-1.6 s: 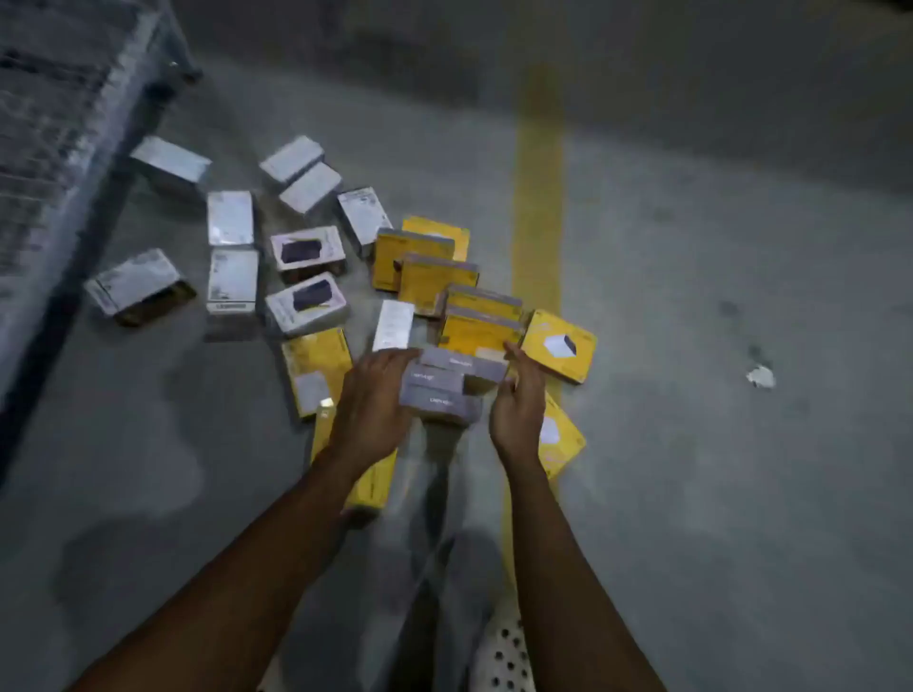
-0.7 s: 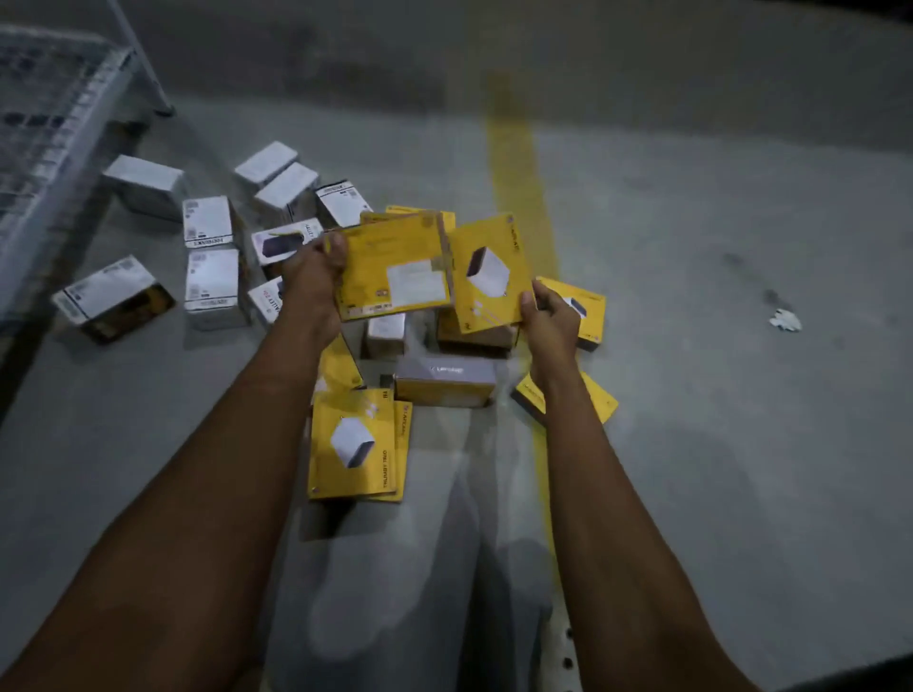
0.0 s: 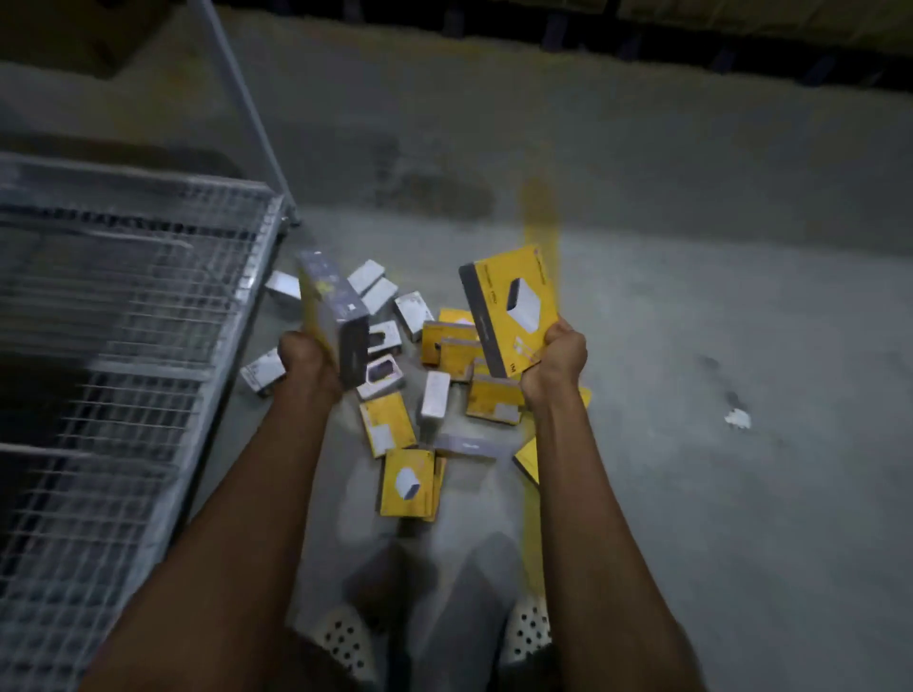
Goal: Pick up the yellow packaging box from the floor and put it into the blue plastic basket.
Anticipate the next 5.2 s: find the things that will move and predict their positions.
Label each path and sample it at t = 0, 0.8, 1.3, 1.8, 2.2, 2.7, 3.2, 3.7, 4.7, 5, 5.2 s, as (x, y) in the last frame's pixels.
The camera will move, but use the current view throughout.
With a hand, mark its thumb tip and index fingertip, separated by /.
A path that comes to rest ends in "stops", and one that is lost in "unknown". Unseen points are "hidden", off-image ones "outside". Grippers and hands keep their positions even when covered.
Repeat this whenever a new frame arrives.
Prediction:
yellow packaging box: (529, 458) (529, 458) (529, 458) (529, 458) (529, 458) (529, 458) (529, 458) (550, 453) hidden hidden hidden

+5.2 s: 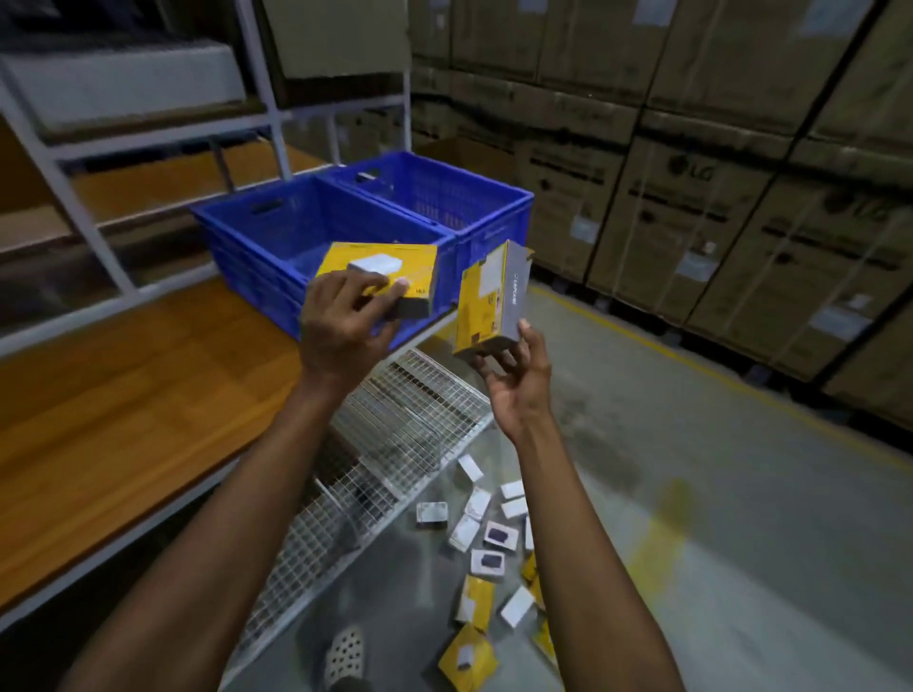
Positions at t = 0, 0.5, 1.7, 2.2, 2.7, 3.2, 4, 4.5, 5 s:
yellow packaging box: (378, 274) (277, 193) hidden hidden hidden hidden hidden hidden hidden
yellow packaging box: (494, 297) (398, 206) hidden hidden hidden hidden hidden hidden hidden
yellow packaging box: (466, 658) (466, 658) (466, 658) (466, 658) (466, 658) (473, 642) (464, 567) (449, 430) (382, 270)
yellow packaging box: (484, 669) (484, 669) (484, 669) (484, 669) (484, 669) (484, 669) (480, 580) (518, 426) (472, 299)
left hand: (389, 305)/(394, 277) (296, 223)/(311, 216) (324, 231)/(344, 214) (465, 444)/(469, 424) (487, 558)/(480, 550) (482, 661)/(457, 625) (473, 591)/(453, 564) (467, 458)/(446, 430) (406, 306)/(363, 258)
right hand: (513, 325)/(503, 331) (408, 221)/(406, 233) (430, 257)/(418, 265) (547, 446)/(544, 452) (533, 554)/(528, 556) (488, 653)/(503, 651) (480, 541)/(481, 562) (558, 421)/(545, 443) (514, 330)/(511, 330)

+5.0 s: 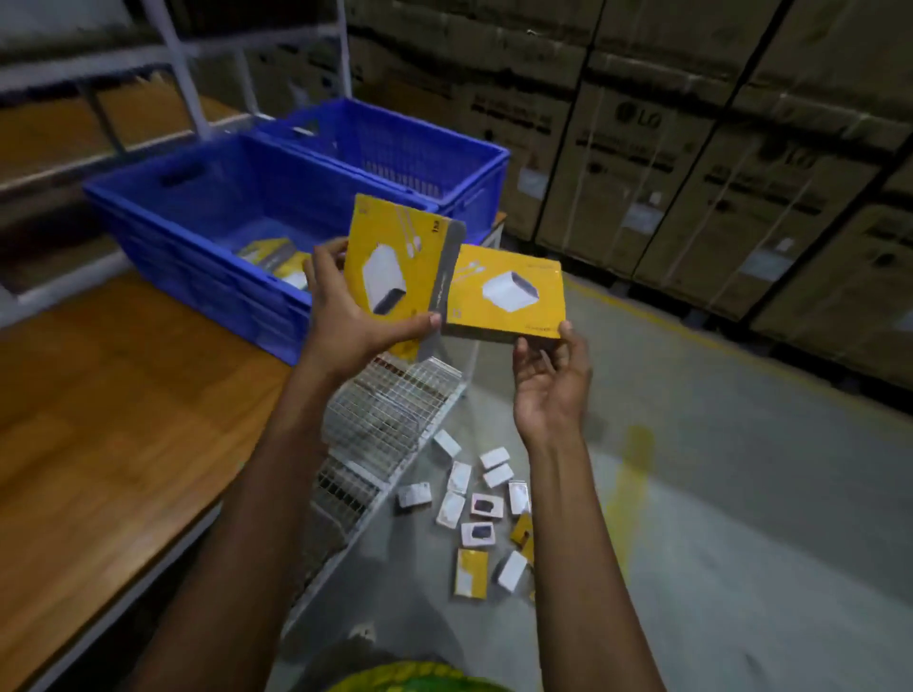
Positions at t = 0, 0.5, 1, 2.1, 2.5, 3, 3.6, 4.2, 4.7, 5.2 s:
yellow packaging box: (401, 271) (248, 174) (280, 178) hidden hidden hidden hidden hidden hidden hidden
yellow packaging box: (505, 295) (342, 211) hidden hidden hidden hidden hidden hidden hidden hidden
yellow packaging box: (565, 580) (565, 580) (565, 580) (565, 580) (565, 580) (569, 582) (609, 409) (487, 200) (247, 132) (303, 184)
yellow packaging box: (554, 596) (554, 596) (554, 596) (554, 596) (554, 596) (558, 598) (678, 476) (583, 272) (354, 192) (348, 235)
left hand: (436, 315)/(363, 252) (288, 207)/(213, 145) (372, 242)/(359, 195) (616, 471)/(614, 452) (581, 536)/(579, 529) (562, 580)/(566, 567) (602, 429)/(613, 416) (482, 243)/(491, 219) (258, 167)/(232, 157) (315, 186)/(299, 158)
right hand: (554, 327)/(548, 326) (362, 243)/(389, 248) (392, 271)/(391, 273) (645, 516)/(646, 517) (584, 575)/(592, 575) (556, 601)/(579, 596) (669, 498)/(681, 484) (570, 300)/(589, 285) (379, 213)/(388, 170) (379, 233)/(368, 221)

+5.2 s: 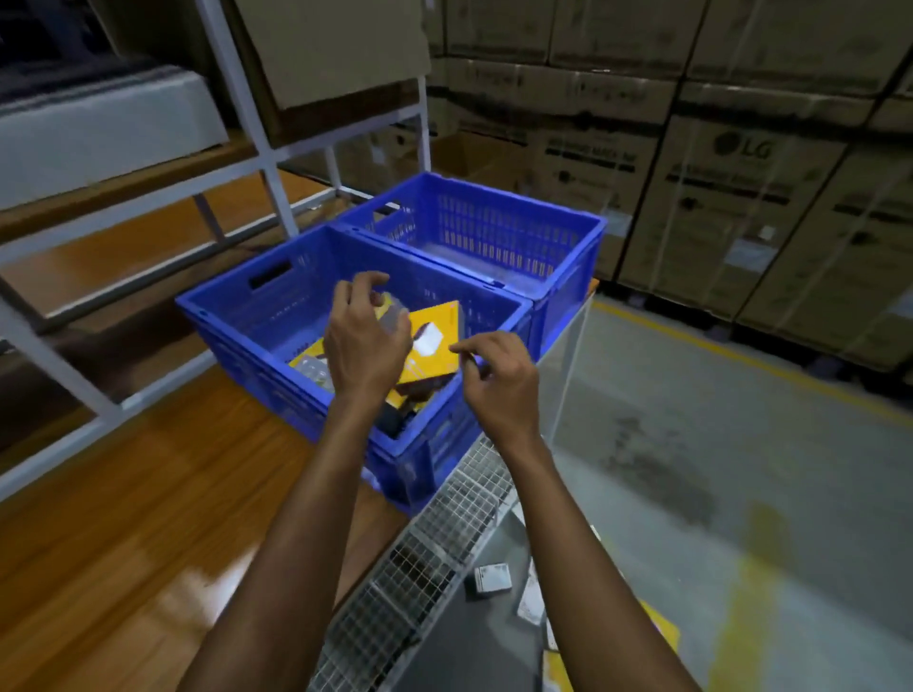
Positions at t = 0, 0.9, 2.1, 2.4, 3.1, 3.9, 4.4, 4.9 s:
yellow packaging box: hidden hidden (655, 638) (650, 645) (677, 540) (570, 470) (374, 308) (317, 235)
yellow packaging box: (660, 666) (660, 666) (655, 671) (650, 676) (760, 615) (720, 424) (546, 299) (406, 259)
left hand: (402, 313)/(385, 284) (786, 652)/(770, 636) (639, 624)/(638, 613) (655, 650)/(658, 632) (659, 529)/(636, 528) (552, 487)/(516, 523) (366, 316)/(331, 344) (321, 264)/(303, 244)
right hand: (473, 358)/(461, 348) outside (674, 681)/(680, 660) (661, 687)/(670, 668) (780, 645)/(792, 636) (732, 451)/(710, 429) (561, 320)/(577, 308) (430, 298)/(421, 267)

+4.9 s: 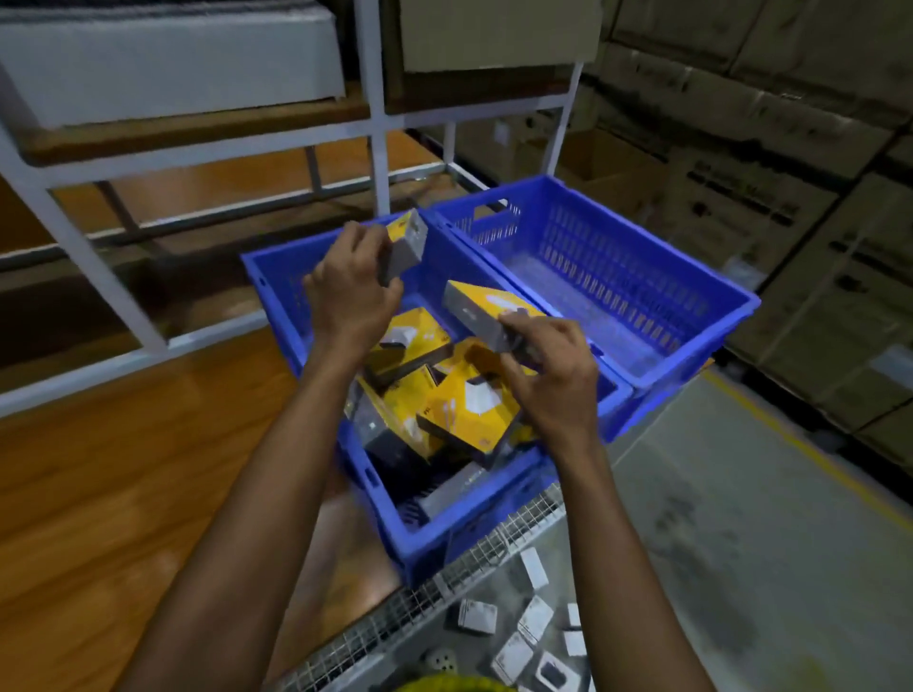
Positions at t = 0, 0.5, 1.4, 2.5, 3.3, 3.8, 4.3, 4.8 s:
yellow packaging box: (399, 243) (395, 296) stops
yellow packaging box: (495, 317) (460, 326) (441, 314) stops
yellow packaging box: outside outside outside outside outside (617, 672) (678, 649) (540, 433)
yellow packaging box: outside outside outside outside outside outside outside (721, 569)
left hand: (395, 276)/(381, 248) (372, 308)/(369, 300) (603, 646)/(636, 586) outside outside outside/(656, 671) outside (626, 640)/(564, 543)
right hand: (508, 356)/(511, 317) (467, 347)/(461, 325) (725, 669)/(718, 640) outside outside outside outside outside/(780, 651)

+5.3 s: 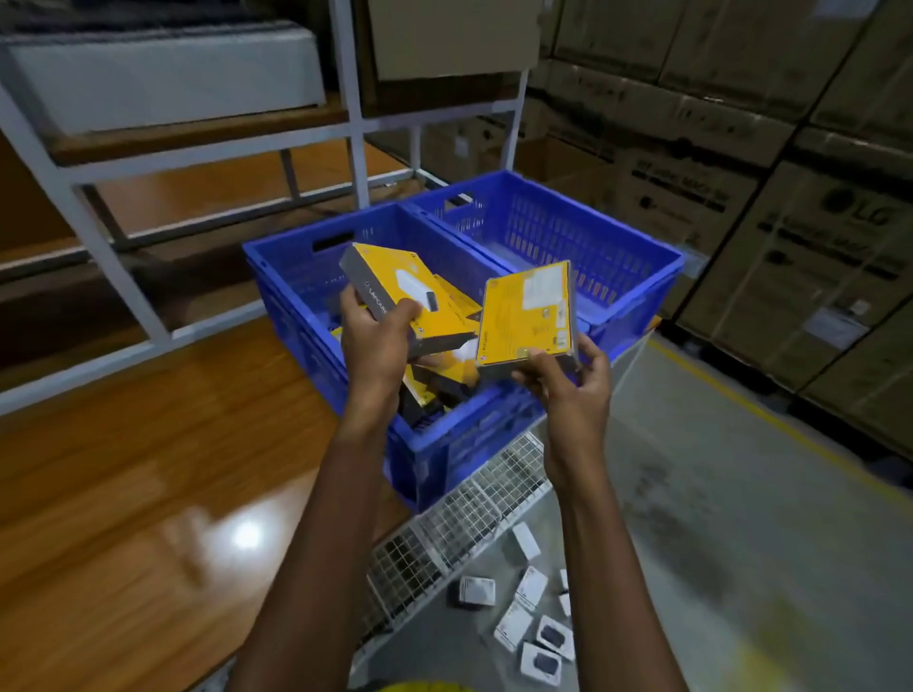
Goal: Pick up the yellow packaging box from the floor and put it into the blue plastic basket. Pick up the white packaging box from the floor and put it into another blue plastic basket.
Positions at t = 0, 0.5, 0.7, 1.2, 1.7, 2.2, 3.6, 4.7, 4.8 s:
yellow packaging box: (408, 297) (372, 309) (369, 321) stops
yellow packaging box: (526, 317) (469, 304) stops
white power bank box: (541, 663) (541, 663) (541, 663) (541, 663) (541, 663) (541, 663) (720, 569) (630, 409) (593, 386)
white power bank box: outside outside outside outside outside outside (800, 636) (771, 421) (722, 405)
left hand: (417, 304)/(389, 285) (453, 304)/(408, 314) (482, 314)/(447, 320) (619, 514)/(612, 454) (635, 618)/(619, 584) (557, 670)/(549, 628) (726, 611)/(690, 552) (599, 360)/(636, 353) (569, 342)/(603, 338)
right hand: (532, 352)/(568, 337) (485, 329)/(498, 304) (540, 356)/(553, 341) (694, 576)/(702, 571) (704, 659)/(704, 654) outside (809, 673)/(811, 663) (803, 460)/(793, 446) (750, 440)/(743, 427)

